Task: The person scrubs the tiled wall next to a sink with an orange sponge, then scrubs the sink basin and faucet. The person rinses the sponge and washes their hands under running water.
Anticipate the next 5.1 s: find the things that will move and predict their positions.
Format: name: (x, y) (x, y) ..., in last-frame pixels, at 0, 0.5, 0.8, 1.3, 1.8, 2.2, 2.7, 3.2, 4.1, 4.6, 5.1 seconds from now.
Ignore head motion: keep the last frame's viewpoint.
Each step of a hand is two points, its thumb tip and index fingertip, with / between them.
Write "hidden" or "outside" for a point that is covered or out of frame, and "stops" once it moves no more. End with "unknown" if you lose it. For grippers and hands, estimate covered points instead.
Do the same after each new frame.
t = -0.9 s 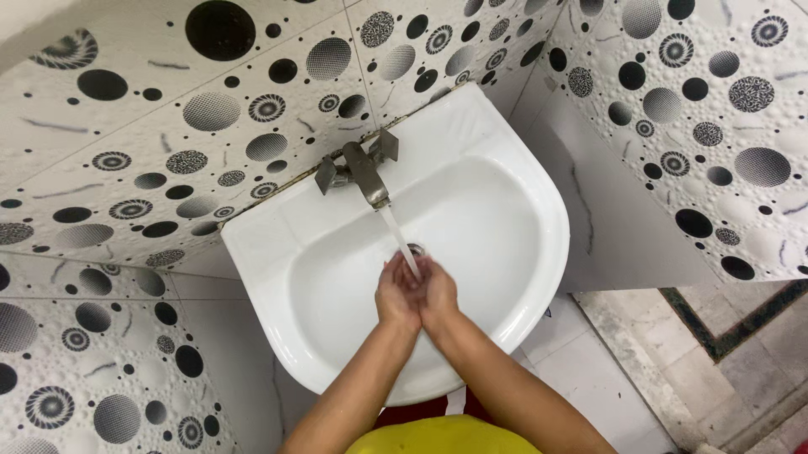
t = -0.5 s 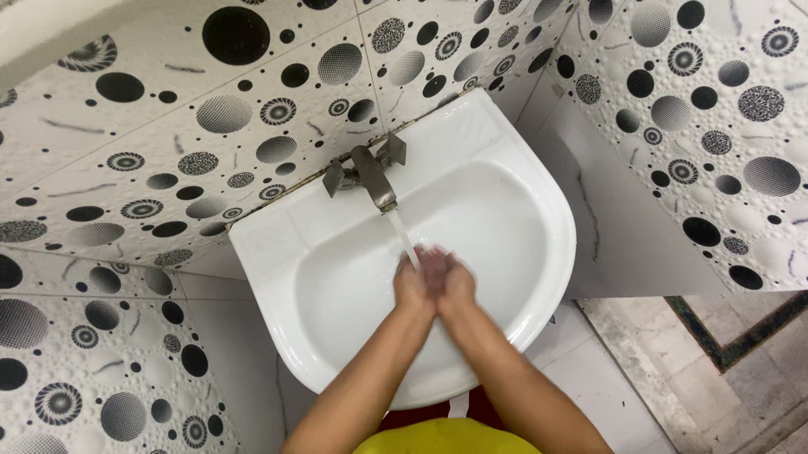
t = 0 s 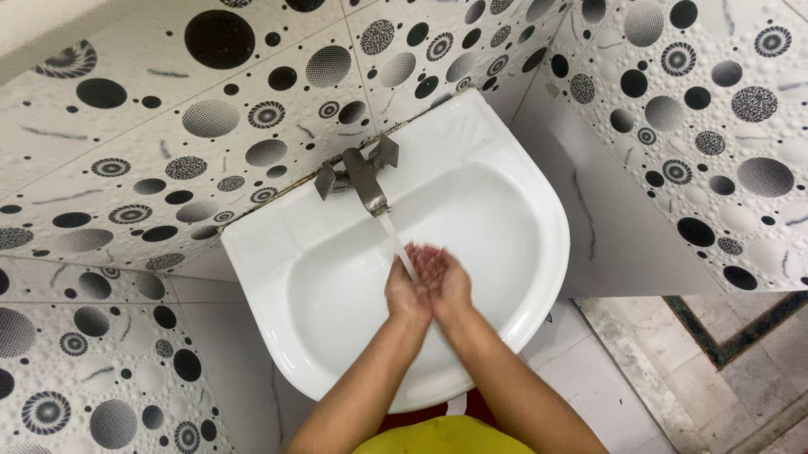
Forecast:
left hand: (396, 254)/(411, 243) (416, 225)/(431, 218) (418, 228)/(437, 216) (383, 249)/(394, 237) (391, 273)/(404, 263) (332, 283)/(331, 259) (344, 284)/(344, 261) (386, 289)/(389, 277) (385, 291)/(395, 276) (312, 295)/(305, 273) (358, 278)/(363, 263)
right hand: (446, 248)/(429, 244) (473, 229)/(456, 217) (482, 225)/(469, 218) (422, 238)/(404, 234) (418, 260)/(407, 261) (356, 242)/(340, 247) (369, 237)/(354, 244) (405, 261)/(397, 269) (406, 258)/(400, 269) (339, 241)/(320, 248) (394, 244)/(387, 251)

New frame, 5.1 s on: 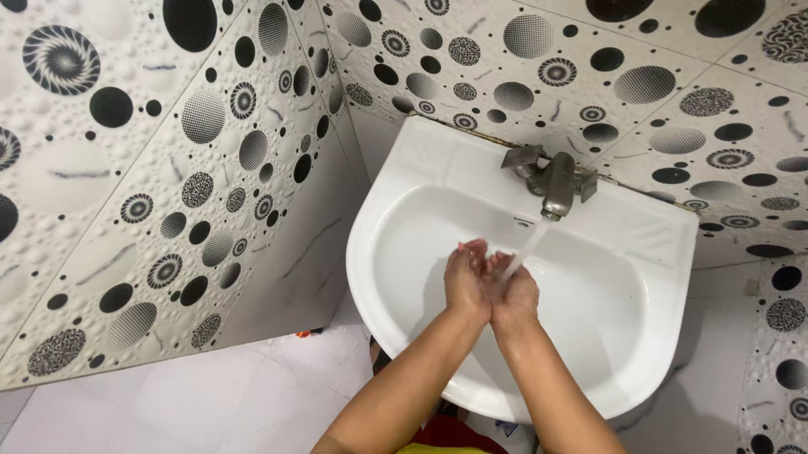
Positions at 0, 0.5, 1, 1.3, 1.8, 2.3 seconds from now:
left hand: (461, 247)/(475, 243) (353, 203)/(366, 195) (367, 197)/(382, 192) (446, 242)/(459, 242) (473, 247)/(487, 245) (484, 264)/(492, 260)
right hand: (507, 256)/(498, 254) (385, 168)/(403, 135) (398, 246)/(396, 208) (493, 247)/(483, 259) (573, 231)/(561, 224) (584, 225)/(631, 209)

